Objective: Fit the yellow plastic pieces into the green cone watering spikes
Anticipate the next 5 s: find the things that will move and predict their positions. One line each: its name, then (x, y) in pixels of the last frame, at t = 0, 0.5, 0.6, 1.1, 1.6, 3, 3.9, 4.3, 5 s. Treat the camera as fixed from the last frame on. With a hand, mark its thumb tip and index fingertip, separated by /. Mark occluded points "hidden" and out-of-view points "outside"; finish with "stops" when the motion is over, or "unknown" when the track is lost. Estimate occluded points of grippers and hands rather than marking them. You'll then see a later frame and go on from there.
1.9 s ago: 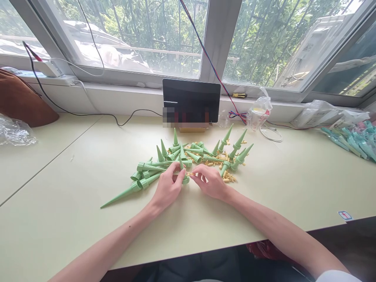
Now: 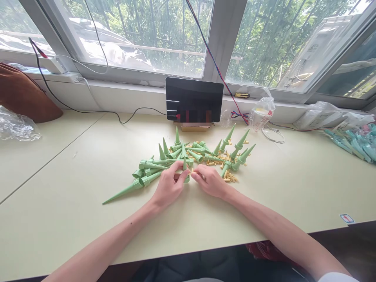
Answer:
right hand: (193, 173)/(194, 178) (193, 174)/(194, 179) (193, 173)/(194, 178) (197, 169)/(197, 173) (196, 169)/(194, 165) (194, 171)/(195, 172) (196, 170)/(196, 172) (198, 168)/(203, 178) (197, 168)/(196, 166)

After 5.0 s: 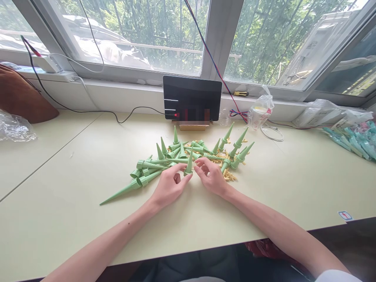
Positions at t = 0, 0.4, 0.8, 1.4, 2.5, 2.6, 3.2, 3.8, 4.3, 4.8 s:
green cone watering spike: (189, 166) (188, 165) (188, 165) (189, 166) (191, 165) (191, 165) (187, 172) stops
left hand: (192, 174)/(190, 169) (192, 172)/(189, 169) (192, 172)/(188, 169) (193, 173)/(190, 172) (190, 172)/(192, 164) (190, 171)/(190, 163) (188, 166)/(187, 165) (190, 166)/(186, 162) (190, 167)/(187, 163) (190, 172)/(190, 163)
right hand: (196, 167)/(194, 166) (194, 169)/(192, 164) (195, 169)/(192, 167) (195, 169)/(193, 172) (196, 169)/(195, 174) (196, 168)/(195, 173) (196, 169)/(193, 170) (195, 170)/(191, 166) (195, 171)/(192, 171) (193, 172)/(194, 177)

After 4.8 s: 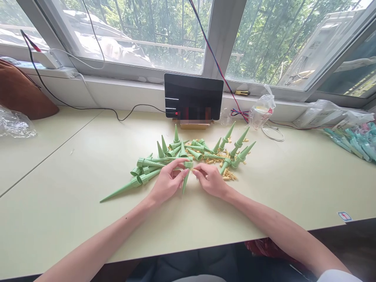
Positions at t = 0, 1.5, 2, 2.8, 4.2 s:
green cone watering spike: (187, 172) (187, 172) (186, 173) (185, 171) (193, 165)
right hand: (194, 171)/(194, 176) (192, 172)/(195, 180) (191, 175)/(194, 181) (193, 173)/(194, 179) (192, 177)/(196, 168)

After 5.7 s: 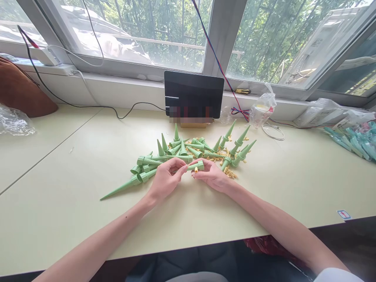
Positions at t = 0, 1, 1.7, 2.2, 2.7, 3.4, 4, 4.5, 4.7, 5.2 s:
green cone watering spike: (196, 166) (195, 170) (197, 170) (197, 174) (198, 176) (198, 178) (199, 175) (199, 172) (199, 171) (195, 172)
left hand: (188, 167)/(186, 170) (193, 175)/(189, 169) (196, 177)/(193, 173) (197, 173)/(193, 173) (199, 173)/(195, 173) (198, 173)/(196, 174) (201, 173)/(196, 172) (201, 178)/(196, 171) (201, 177)/(196, 170) (195, 169)/(194, 167)
right hand: (194, 176)/(192, 166) (192, 180)/(191, 170) (191, 182)/(193, 172) (190, 182)/(195, 175) (189, 182)/(199, 177) (187, 181)/(196, 178) (189, 181)/(196, 175) (189, 182)/(195, 173) (190, 183)/(194, 173) (189, 182)/(192, 169)

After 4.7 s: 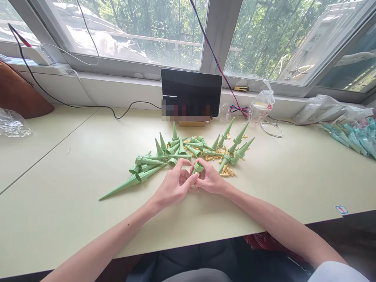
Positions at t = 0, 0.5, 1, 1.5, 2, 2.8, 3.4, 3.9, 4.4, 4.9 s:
green cone watering spike: (197, 170) (194, 171) (186, 165) (187, 165) (189, 166) (191, 170) (193, 166) (193, 166) (190, 172) (190, 174)
small yellow plastic valve piece: (197, 174) (197, 174) (193, 164) (194, 163) (195, 166) (196, 166) hidden hidden (195, 168) (195, 168)
left hand: (199, 176)/(195, 169) (193, 167)/(192, 166) (190, 166)/(187, 157) (191, 166)/(189, 154) (194, 170)/(191, 157) (194, 171)/(193, 159) (189, 172)/(195, 158) (188, 172)/(195, 159) (194, 171)/(193, 161) (193, 169)/(190, 172)
right hand: (189, 182)/(193, 172) (188, 181)/(191, 168) (190, 170)/(193, 159) (191, 167)/(193, 170) (195, 162)/(198, 173) (196, 163)/(201, 175) (195, 163)/(204, 175) (194, 166)/(203, 175) (195, 163)/(202, 175) (195, 169)/(202, 177)

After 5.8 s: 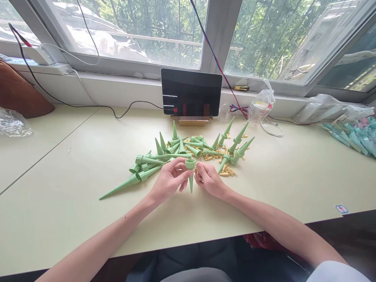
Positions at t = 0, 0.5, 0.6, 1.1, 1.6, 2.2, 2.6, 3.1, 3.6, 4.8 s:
left hand: (194, 171)/(191, 164) (186, 173)/(196, 164) (186, 173)/(195, 165) (188, 173)/(194, 166) (192, 172)/(192, 164) (194, 169)/(188, 173) (194, 171)/(185, 173) (195, 172)/(192, 165) (196, 172)/(191, 166) (192, 172)/(194, 166)

